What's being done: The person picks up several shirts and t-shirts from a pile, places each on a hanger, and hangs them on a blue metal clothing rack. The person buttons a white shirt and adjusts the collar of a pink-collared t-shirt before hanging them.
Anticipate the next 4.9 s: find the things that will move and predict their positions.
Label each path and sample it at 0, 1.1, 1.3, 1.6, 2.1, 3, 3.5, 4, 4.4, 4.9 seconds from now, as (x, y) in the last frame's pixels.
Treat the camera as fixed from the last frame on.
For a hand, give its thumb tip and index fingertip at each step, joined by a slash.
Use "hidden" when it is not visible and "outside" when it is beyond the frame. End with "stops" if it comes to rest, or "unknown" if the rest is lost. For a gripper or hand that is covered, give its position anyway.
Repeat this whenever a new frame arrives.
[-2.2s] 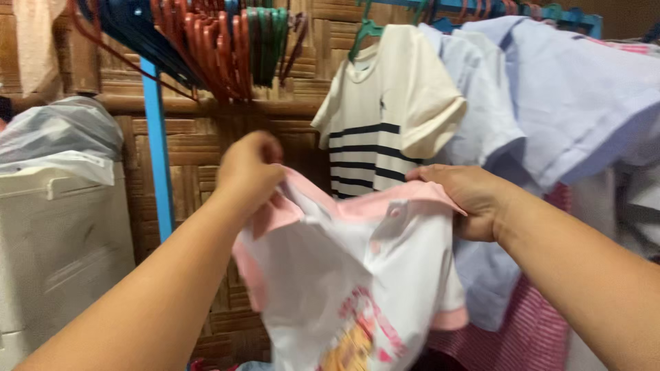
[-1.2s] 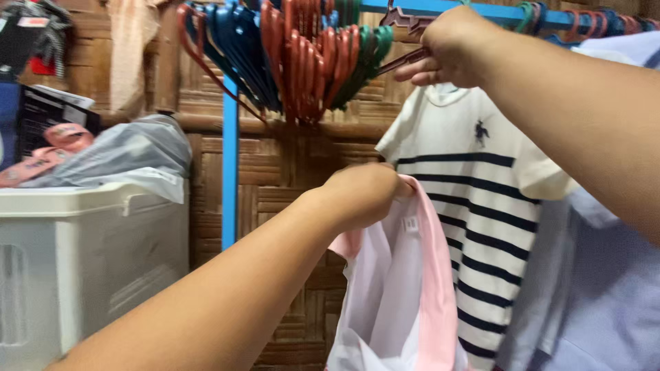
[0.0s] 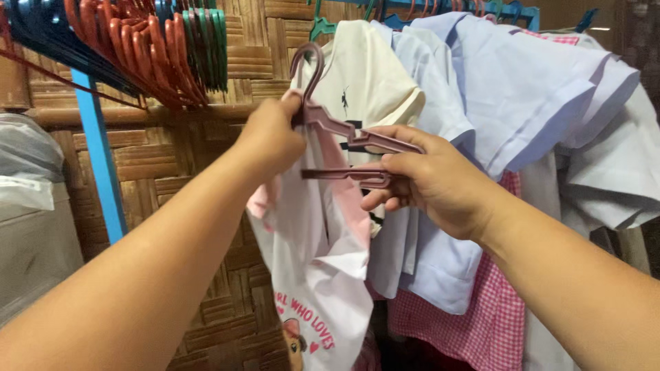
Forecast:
white capybara shirt with pink collar: (318, 263) (319, 298) (317, 292) (329, 299) (355, 293) (428, 368) outside (428, 348) (322, 254) (339, 162)
maroon plastic hanger: (320, 129) (298, 186) (301, 184) (293, 158) (331, 130) (458, 118) outside (475, 61) (282, 65) (296, 25)
cream t-shirt with black stripes: (366, 108) (366, 108) (366, 108) (366, 108) (366, 108) (366, 108) (366, 108) (366, 108) (366, 108) (399, 101)
left hand: (295, 140)/(300, 109) (279, 191)/(282, 177) (301, 190)/(292, 176) (302, 170)/(293, 164) (267, 130)/(267, 127) (293, 175)/(293, 199) (393, 165)/(385, 141) (344, 132)/(335, 122) (280, 97)/(277, 80) (288, 37)/(285, 29)
right hand: (383, 161)/(363, 141) (393, 189)/(376, 189) (389, 148)/(361, 163) (348, 156)/(351, 178) (399, 157)/(401, 154) (550, 164)/(525, 154) (639, 174)/(606, 142) (524, 86)/(474, 92) (343, 61)/(340, 32) (404, 27)/(411, 19)

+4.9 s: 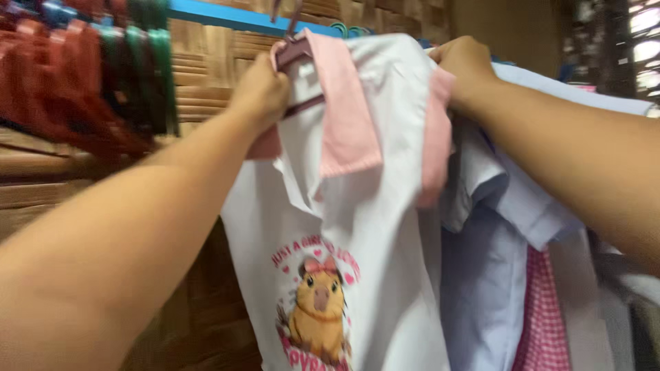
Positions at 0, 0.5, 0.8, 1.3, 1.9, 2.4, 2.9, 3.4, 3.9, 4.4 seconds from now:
white capybara shirt with pink collar: (335, 222) (337, 211) (337, 220) (330, 244) (330, 227) (337, 230) (335, 231) (340, 222) (344, 225) (344, 226)
maroon plastic hanger: (294, 52) (302, 68) (289, 95) stops
cream t-shirt with black stripes: (451, 138) (445, 148) (429, 161) stops
left hand: (277, 74)/(272, 65) (292, 85)/(288, 74) (279, 113)/(265, 115) (296, 188)/(298, 183) (309, 165)/(308, 154) (302, 153)/(305, 148) (305, 158)/(308, 157) (309, 155)/(307, 151) (306, 154)/(310, 157) (304, 156)/(310, 166)
right hand: (417, 67)/(424, 58) (433, 78)/(423, 71) (382, 87)/(391, 70) (299, 190)/(304, 198) (315, 159)/(310, 154) (304, 161)/(306, 159) (303, 151)/(307, 159) (317, 140)/(318, 145) (311, 145)/(312, 148) (317, 144)/(314, 147)

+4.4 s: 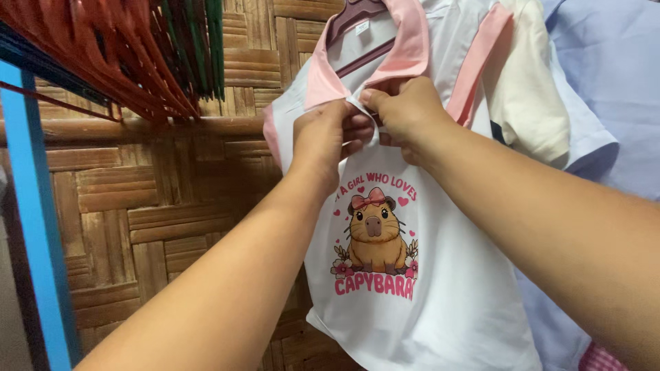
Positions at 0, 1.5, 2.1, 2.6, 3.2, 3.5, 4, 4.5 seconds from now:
white capybara shirt with pink collar: (397, 185) (383, 174) (373, 163) (384, 175) (388, 193) (391, 191) (382, 193) (386, 187)
left hand: (350, 107)/(356, 119) (276, 89)/(284, 94) (238, 76)/(255, 82) (286, 133)/(289, 151) (326, 302)/(327, 301) (295, 333)/(295, 321) (350, 136)/(322, 126) (365, 129)/(368, 125)
right hand: (366, 93)/(361, 97) (415, 6)/outside (436, 3)/outside (471, 51)/(484, 17) (460, 212)/(471, 166) (504, 202)/(509, 171) (400, 101)/(386, 83) (368, 122)/(380, 126)

